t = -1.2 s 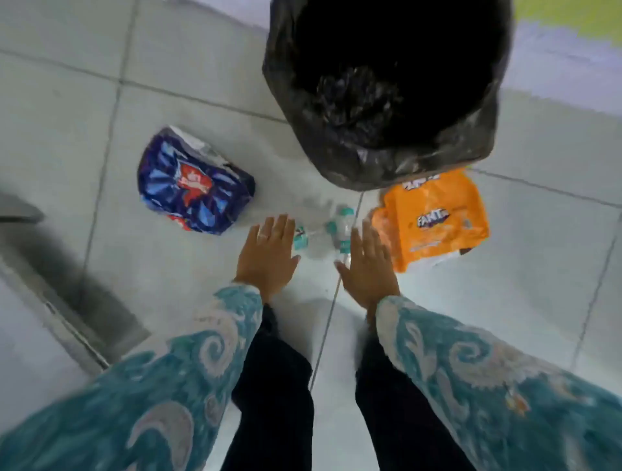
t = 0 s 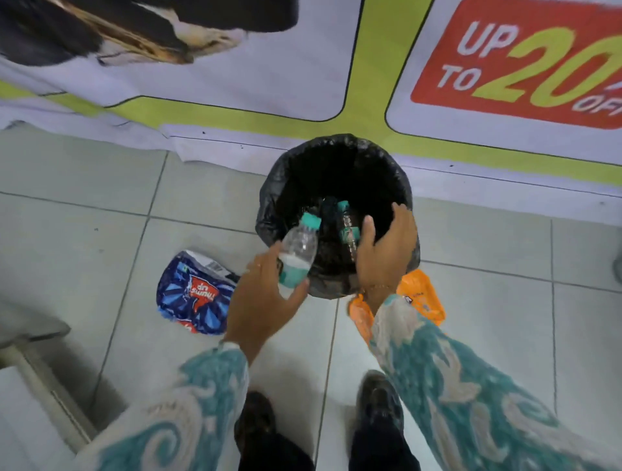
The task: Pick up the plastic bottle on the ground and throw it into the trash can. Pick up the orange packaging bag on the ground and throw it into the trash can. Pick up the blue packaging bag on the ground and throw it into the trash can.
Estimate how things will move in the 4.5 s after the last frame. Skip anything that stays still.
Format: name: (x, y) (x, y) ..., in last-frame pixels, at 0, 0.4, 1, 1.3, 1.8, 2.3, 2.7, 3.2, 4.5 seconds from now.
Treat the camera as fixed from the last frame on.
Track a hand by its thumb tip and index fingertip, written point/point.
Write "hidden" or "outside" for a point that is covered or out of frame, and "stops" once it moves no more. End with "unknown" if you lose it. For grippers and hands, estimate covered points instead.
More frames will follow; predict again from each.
clear plastic bottle with teal cap and label: (297, 253) (319, 226) (319, 226) (319, 226) (319, 226) hidden hidden hidden hidden
orange Fanta packaging bag: (413, 299) (413, 299) (413, 299) (392, 311) (342, 350) (330, 211) (342, 217) stops
blue Thums Up packaging bag: (197, 292) (197, 292) (197, 292) (197, 292) (197, 292) (197, 292) (197, 292) (197, 292) (270, 215)
left hand: (306, 279)/(284, 245) (325, 233)/(292, 213) (342, 340)/(329, 333) (336, 341)/(323, 326) (272, 366)/(257, 344) (276, 342)/(263, 321) (212, 348)/(203, 328) (229, 325)/(217, 306) (296, 271)/(310, 242)
right hand: (370, 217)/(392, 207) (426, 300)/(438, 299) (369, 316)/(372, 295) (379, 328)/(376, 314) (354, 327)/(340, 317) (331, 224)/(326, 206) (245, 303)/(241, 283) (272, 326)/(274, 305) (369, 146)/(374, 144)

